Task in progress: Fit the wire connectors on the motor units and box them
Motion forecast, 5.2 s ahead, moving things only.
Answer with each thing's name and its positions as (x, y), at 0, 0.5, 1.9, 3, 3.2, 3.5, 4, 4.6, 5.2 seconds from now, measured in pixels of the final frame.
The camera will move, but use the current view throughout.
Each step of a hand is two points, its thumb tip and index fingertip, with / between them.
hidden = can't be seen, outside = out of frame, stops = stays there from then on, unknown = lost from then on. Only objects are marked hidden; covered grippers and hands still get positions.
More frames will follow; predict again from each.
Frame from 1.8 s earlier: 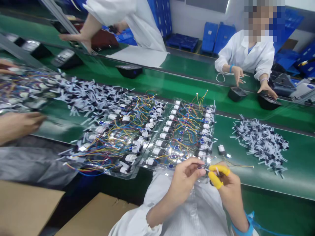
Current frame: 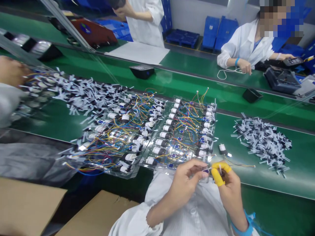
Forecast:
white and black motor unit with wires: (212, 176) (211, 175) (212, 175) (209, 179) (209, 179) (209, 180) (209, 180) (213, 184) (212, 178)
left hand: (208, 173)/(207, 168) (207, 172)/(207, 168) (211, 172)/(208, 169) (206, 176)/(205, 173) (205, 176)/(204, 174) (205, 176)/(205, 174) (205, 175)/(204, 173) (201, 171)/(199, 170) (204, 167)/(201, 168)
right hand: (213, 170)/(211, 173) (211, 171)/(211, 172) (212, 174)/(212, 172) (211, 176)/(210, 177) (211, 177)/(209, 177) (210, 178)/(209, 178) (212, 177)/(210, 179) (228, 167)/(221, 167) (233, 164)/(227, 162)

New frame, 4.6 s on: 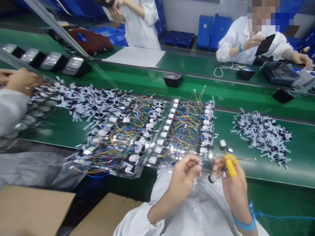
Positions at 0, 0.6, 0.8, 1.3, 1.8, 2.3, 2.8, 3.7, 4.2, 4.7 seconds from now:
white and black motor unit with wires: (214, 177) (213, 172) (212, 172) (198, 165) (196, 165) (195, 167) (191, 167) (186, 180) (194, 198) (207, 172)
left hand: (202, 165)/(200, 165) (204, 162)/(202, 163) (206, 163)/(204, 165) (198, 165)/(200, 165) (195, 165)/(198, 166) (195, 167)/(198, 169) (185, 170)/(194, 170) (188, 181)/(187, 180) (188, 201)/(192, 202) (175, 165)/(174, 173)
right hand: (227, 160)/(221, 161) (232, 157)/(227, 155) (232, 157)/(227, 155) (205, 167)/(203, 166) (203, 167)/(201, 168) (202, 170)/(200, 168) (198, 168)/(195, 169) (201, 182)/(187, 180) (197, 201)/(199, 206) (223, 170)/(220, 168)

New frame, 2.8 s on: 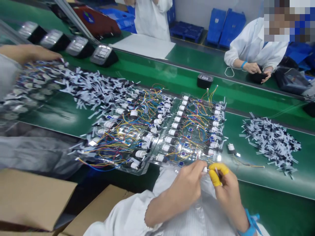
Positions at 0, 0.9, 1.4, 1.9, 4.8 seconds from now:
white and black motor unit with wires: (205, 170) (200, 184) (209, 204) (220, 177) hidden
left hand: (198, 173)/(208, 175) (201, 185)/(200, 184) (202, 207)/(207, 208) (189, 167)/(187, 175) unknown
right hand: (212, 173)/(209, 174) (215, 188)/(202, 185) (213, 208)/(213, 213) (235, 176)/(231, 174) (262, 138)/(261, 134)

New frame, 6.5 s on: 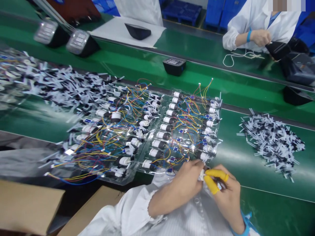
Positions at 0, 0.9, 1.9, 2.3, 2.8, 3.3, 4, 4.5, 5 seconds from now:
white and black motor unit with wires: (202, 175) (206, 179) (223, 180) (223, 185) (218, 188) (216, 187) (216, 185) (217, 186) (217, 189)
black connector with white tubes: (220, 184) (216, 185) (243, 181) (231, 175) (225, 178) (229, 179) (228, 177) (228, 178) (228, 179)
left hand: (196, 179)/(202, 179) (196, 184)/(202, 184) (205, 158)/(202, 152) (207, 164)/(202, 159) (210, 170)/(204, 167) (205, 160)/(203, 162) (208, 162)/(205, 162) (208, 163)/(205, 165) (210, 166)/(205, 168)
right hand: (206, 177)/(204, 177) (218, 187)/(210, 190) (233, 178)/(233, 181) (226, 179)/(228, 174) (220, 177)/(222, 178) (216, 177)/(217, 178) (215, 176)/(215, 174) (216, 176)/(214, 176) (216, 177)/(215, 178)

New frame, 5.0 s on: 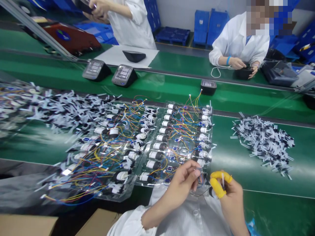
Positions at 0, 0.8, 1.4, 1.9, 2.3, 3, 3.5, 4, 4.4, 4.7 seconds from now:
black connector with white tubes: (222, 180) (221, 179) (221, 181) (220, 181) (219, 181) (220, 186) stops
left hand: (203, 169)/(200, 172) (203, 168)/(200, 173) (203, 170)/(200, 173) (203, 171)/(200, 174) (204, 172)/(201, 175) (205, 176)/(202, 178) (206, 179)/(203, 180) (207, 179)/(200, 175) (207, 180)/(200, 175) (205, 182)/(207, 179)
right hand: (211, 180)/(210, 181) (209, 180)/(208, 181) (209, 181)/(208, 182) (209, 182)/(208, 182) (208, 183)/(207, 183) (208, 185)/(208, 187) (209, 185)/(207, 185) (208, 185)/(208, 184) (209, 185)/(208, 184) (208, 184)/(206, 181)

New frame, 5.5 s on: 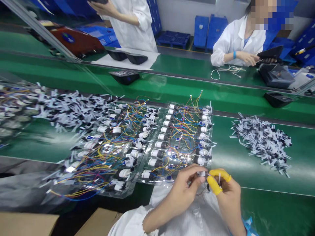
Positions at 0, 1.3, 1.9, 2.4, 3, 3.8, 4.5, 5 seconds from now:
white and black motor unit with wires: (210, 186) (208, 190) (205, 191) (207, 190) (209, 190) (207, 182) stops
black connector with white tubes: (219, 180) (217, 183) (213, 183) (215, 181) (217, 181) (214, 177) stops
left hand: (204, 177)/(210, 174) (204, 181)/(206, 178) (199, 181)/(203, 181) (198, 179)/(205, 183) (189, 185)/(204, 180) (197, 172)/(203, 173) (199, 174)/(206, 171) (200, 174)/(206, 171)
right hand: (208, 179)/(209, 177) (206, 184)/(206, 181) (204, 183)/(203, 184) (208, 179)/(205, 181) (210, 179)/(206, 183) (206, 177)/(205, 172) (211, 178)/(212, 174) (208, 178)/(209, 176)

